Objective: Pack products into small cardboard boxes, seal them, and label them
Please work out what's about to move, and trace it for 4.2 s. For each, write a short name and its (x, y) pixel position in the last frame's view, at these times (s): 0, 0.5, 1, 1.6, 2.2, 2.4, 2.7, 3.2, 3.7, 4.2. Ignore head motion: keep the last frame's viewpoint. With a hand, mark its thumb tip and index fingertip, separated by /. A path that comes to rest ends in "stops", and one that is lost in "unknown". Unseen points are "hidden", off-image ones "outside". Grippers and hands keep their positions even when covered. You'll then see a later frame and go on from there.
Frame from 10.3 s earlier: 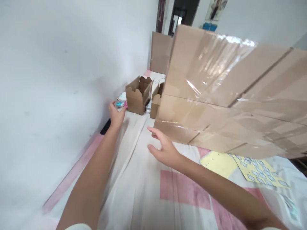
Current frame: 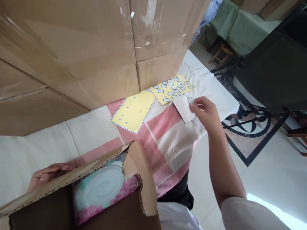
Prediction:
strip of clear tape: hidden hidden hidden hidden hidden hidden (195, 134) (202, 144) (199, 143) (208, 148)
right hand: (190, 106)/(192, 105) (187, 108)/(190, 114) (188, 109)/(193, 113) (199, 121)/(201, 128) (197, 126)/(200, 138) (197, 127)/(198, 138) (198, 135)/(197, 143) (205, 154)/(205, 166) (202, 153)/(199, 162) (217, 158)/(214, 169)

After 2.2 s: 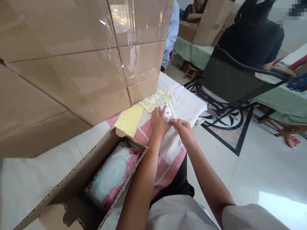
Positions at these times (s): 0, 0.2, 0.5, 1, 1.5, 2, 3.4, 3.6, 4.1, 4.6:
strip of clear tape: hidden hidden (175, 127) (180, 132) (179, 133) (183, 133) (179, 134) (178, 138) stops
left hand: (171, 120)/(165, 106) (172, 121)/(166, 107) (170, 123)/(166, 107) (171, 122)/(166, 108) (170, 123)/(166, 108) (170, 123)/(166, 109) (173, 121)/(175, 121) (173, 123)/(175, 123) (172, 123)/(175, 120) (173, 124)/(176, 123)
right hand: (174, 120)/(179, 129) (175, 121)/(178, 129) (177, 127)/(178, 133) (183, 137)/(186, 147) (182, 138)/(183, 147) (189, 138)/(192, 147) (182, 141)/(187, 152) (182, 146)/(186, 154) (181, 145)/(183, 153) (182, 146)/(182, 153)

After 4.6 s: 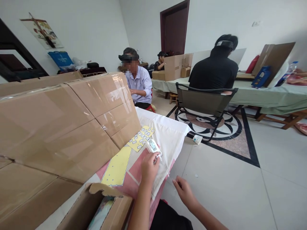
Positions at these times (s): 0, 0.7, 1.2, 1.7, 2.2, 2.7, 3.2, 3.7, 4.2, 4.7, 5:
strip of clear tape: (167, 171) (169, 173) (169, 171) (171, 166) (166, 168) (165, 172) (152, 180) outside outside outside outside
left hand: (157, 157)/(159, 154) (159, 158)/(161, 155) (161, 158)/(161, 154) (154, 145)/(152, 139) (152, 141)/(152, 140) (151, 141)/(152, 140) (142, 180)/(144, 176) outside outside outside outside
right hand: (173, 179)/(178, 187) (174, 181)/(178, 188) (175, 181)/(179, 187) (180, 173)/(185, 181) (174, 177)/(181, 188) (177, 195)/(187, 207) (161, 183)/(174, 193) outside outside outside outside

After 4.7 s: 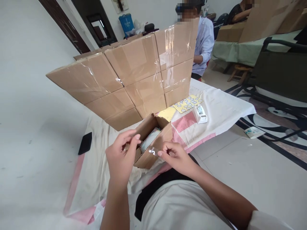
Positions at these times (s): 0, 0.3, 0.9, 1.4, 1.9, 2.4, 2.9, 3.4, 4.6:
strip of clear tape: (151, 149) (141, 133) (144, 135) (146, 135) (137, 128) (146, 131) (145, 132) (137, 130) (137, 132)
left hand: (137, 135)/(135, 132) (133, 121)/(129, 115) (140, 124)/(139, 123) (140, 126)/(140, 125) (128, 119)/(125, 116) (143, 123)/(143, 123) (140, 123)/(138, 123) (123, 127)/(124, 123) (140, 139)/(121, 122)
right hand: (157, 152)/(168, 157) (148, 140)/(157, 147) (152, 143)/(154, 149) (155, 141)/(159, 146) (152, 138)/(150, 138) (152, 140)/(147, 132) (147, 151)/(147, 132) (149, 139)/(148, 132) (150, 139)/(148, 132)

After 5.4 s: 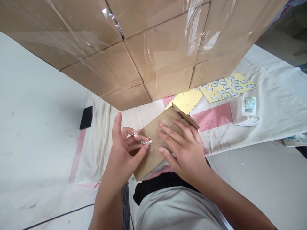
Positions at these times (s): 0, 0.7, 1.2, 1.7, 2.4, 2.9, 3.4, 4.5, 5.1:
small brown cardboard box: (161, 141) (158, 146) (156, 140) (159, 138) hidden hidden (157, 142) (169, 137) (159, 151)
strip of clear tape: (144, 140) (150, 144) (147, 142) (148, 143) (147, 143) (147, 143) (147, 143) hidden hidden
small blue-bordered label sticker: hidden hidden hidden hidden hidden hidden (209, 84) (200, 132) (216, 124)
left hand: (149, 145)/(120, 113) (147, 143)/(134, 116) (146, 137)/(141, 121) (143, 134)/(145, 124) unknown
right hand: (161, 146)/(158, 134) (160, 149)/(158, 134) (161, 151)/(158, 134) (161, 147)/(159, 134) (224, 108)/(219, 107) (216, 85)/(218, 86) (214, 82)/(213, 86) (201, 137)/(206, 129) (221, 121)/(220, 126)

